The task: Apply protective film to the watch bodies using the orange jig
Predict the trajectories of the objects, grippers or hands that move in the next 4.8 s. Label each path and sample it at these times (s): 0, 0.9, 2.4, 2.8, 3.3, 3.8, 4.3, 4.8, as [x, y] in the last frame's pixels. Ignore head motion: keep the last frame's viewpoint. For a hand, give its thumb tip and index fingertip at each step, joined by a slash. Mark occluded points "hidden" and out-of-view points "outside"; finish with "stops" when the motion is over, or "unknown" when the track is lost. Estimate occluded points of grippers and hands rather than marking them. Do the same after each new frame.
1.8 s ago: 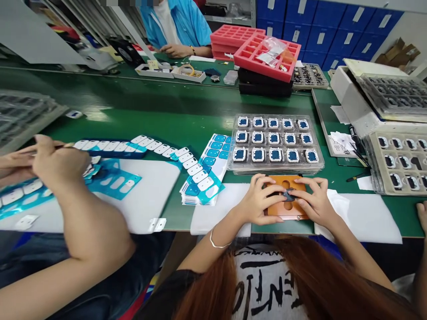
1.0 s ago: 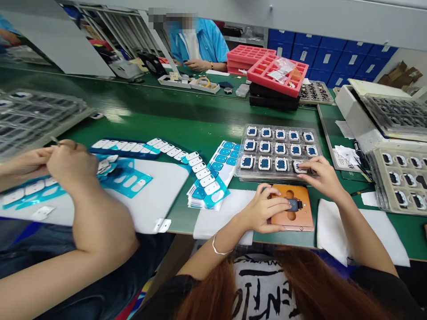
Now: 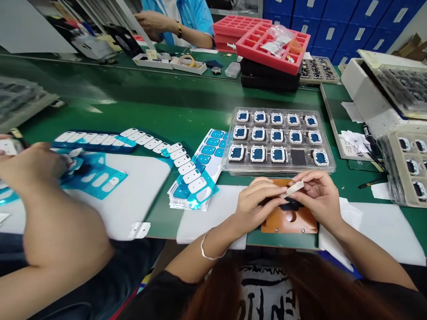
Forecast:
white watch body with blue inside: [294, 188] [290, 204] [289, 202] [289, 202] [291, 203] [292, 203] [289, 176] [276, 188]
white film with black underside: [290, 205] hidden hidden hidden hidden hidden [289, 177] [276, 189]
left hand: [287, 203]/[288, 193] [263, 188]/[268, 177] [268, 190]/[271, 182] [262, 188]/[268, 181] [226, 200]/[248, 199] [235, 203]/[255, 199] [296, 215]/[286, 160] [282, 210]/[269, 168]
right hand: [292, 195]/[304, 184] [294, 213]/[285, 199] [290, 213]/[286, 194] [287, 217]/[282, 191] [254, 233]/[241, 195] [289, 216]/[286, 196] [297, 164]/[262, 157] [283, 173]/[251, 166]

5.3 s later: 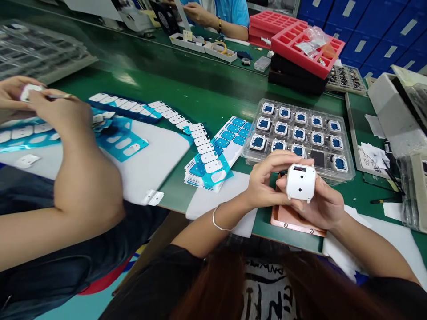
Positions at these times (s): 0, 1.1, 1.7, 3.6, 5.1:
white watch body with blue inside: [301, 182] [295, 179] [299, 183] [263, 151] [216, 106]
white film with black underside: [301, 183] [298, 182] [302, 184] [323, 195] [299, 199]
left hand: [304, 215]/[303, 162] [306, 207]/[305, 161] [310, 211]/[317, 164] [240, 149]/[289, 140] [218, 162]/[197, 152]
right hand: [305, 174]/[276, 168] [312, 180]/[307, 177] [309, 184]/[307, 181] [326, 192]/[335, 189] [299, 195]/[291, 181]

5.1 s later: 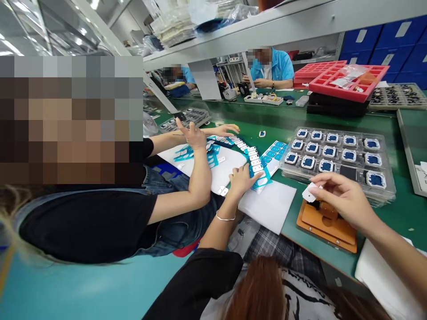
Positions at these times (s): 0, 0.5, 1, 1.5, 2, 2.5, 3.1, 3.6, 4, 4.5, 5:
white film with black underside: [310, 192] outside [396, 198] [392, 196] stops
white film with black underside: hidden hidden hidden [305, 172] [304, 172] [308, 175] [330, 167] [334, 202] [329, 209] stops
blue backing strip of white films: [256, 165] [252, 163] [294, 139] [308, 157] [308, 158] [306, 152] [313, 161] [272, 143] [265, 158] [272, 150] [271, 161]
left hand: [261, 172]/[249, 165] [254, 168]/[248, 158] [292, 147]/[278, 123] [303, 170]/[303, 165] [294, 167]/[295, 173] [304, 174]/[303, 176] [306, 172]/[310, 154] [264, 140]/[272, 140] [261, 156]/[263, 169] [283, 164]/[282, 172] [318, 224]/[324, 211]
right hand: [310, 189]/[309, 182] outside [398, 197]/[395, 190] [307, 182]/[301, 172] [307, 181]/[304, 166] [306, 182]/[305, 166] [343, 164]/[332, 165] [347, 202]/[334, 199] [337, 207]/[332, 210] [336, 209]/[329, 205] [335, 216]/[326, 209]

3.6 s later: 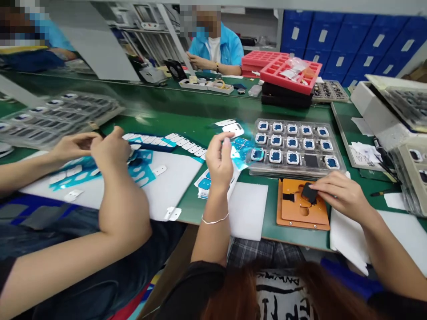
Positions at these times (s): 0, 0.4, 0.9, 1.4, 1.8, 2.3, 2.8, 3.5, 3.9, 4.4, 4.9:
white watch body with blue inside: [332, 162] [332, 162] [332, 162] [332, 162] [330, 162] [331, 162] [299, 194] [300, 201] [299, 190] [299, 194] [306, 194]
blue backing strip of white films: [235, 140] [225, 159] [231, 150] [230, 163] stops
left hand: [226, 138]/[235, 137] [222, 157]/[227, 173] [256, 165]/[255, 173] [300, 218]/[301, 203] [300, 221]/[303, 204] [300, 206]/[306, 197] [301, 213]/[309, 185] [303, 219]/[309, 191] [298, 203]/[299, 193] [302, 210]/[294, 200] [302, 207]/[300, 179]
right hand: [319, 190]/[309, 190] [312, 196]/[307, 200] [310, 199]/[305, 196] [312, 205]/[302, 200] [326, 172]/[327, 166] [333, 172]/[328, 174] [307, 208]/[303, 207] [304, 199]/[296, 201] [317, 193]/[315, 181] [302, 209]/[304, 188] [304, 204]/[304, 181]

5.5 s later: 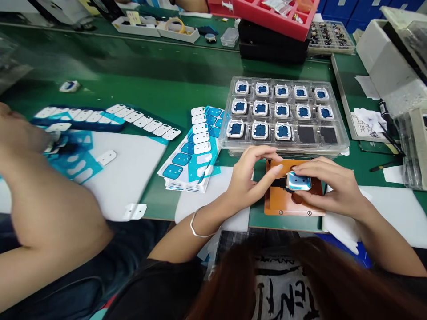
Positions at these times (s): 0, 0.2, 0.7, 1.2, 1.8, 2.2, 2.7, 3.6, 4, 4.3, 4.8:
white watch body with blue inside: [299, 181] [297, 182] [297, 183] [297, 183] [296, 183] [296, 183] [296, 183] [293, 181] [291, 181] [291, 180] [291, 184]
left hand: [278, 168]/[278, 153] [280, 170]/[280, 154] [280, 170]/[281, 154] [279, 171]/[281, 155] [249, 165]/[265, 150] [229, 169]/[254, 167] [240, 173]/[261, 167] [297, 211]/[307, 165] [291, 213]/[298, 167] [291, 210]/[295, 165] [291, 212]/[297, 172]
right hand: [299, 190]/[293, 177] [295, 192]/[291, 179] [294, 194]/[289, 179] [294, 194]/[288, 177] [299, 192]/[295, 165] [261, 215]/[243, 170] [302, 182]/[291, 170] [302, 187]/[289, 182] [304, 204]/[288, 182] [301, 204]/[292, 182] [302, 210]/[295, 188]

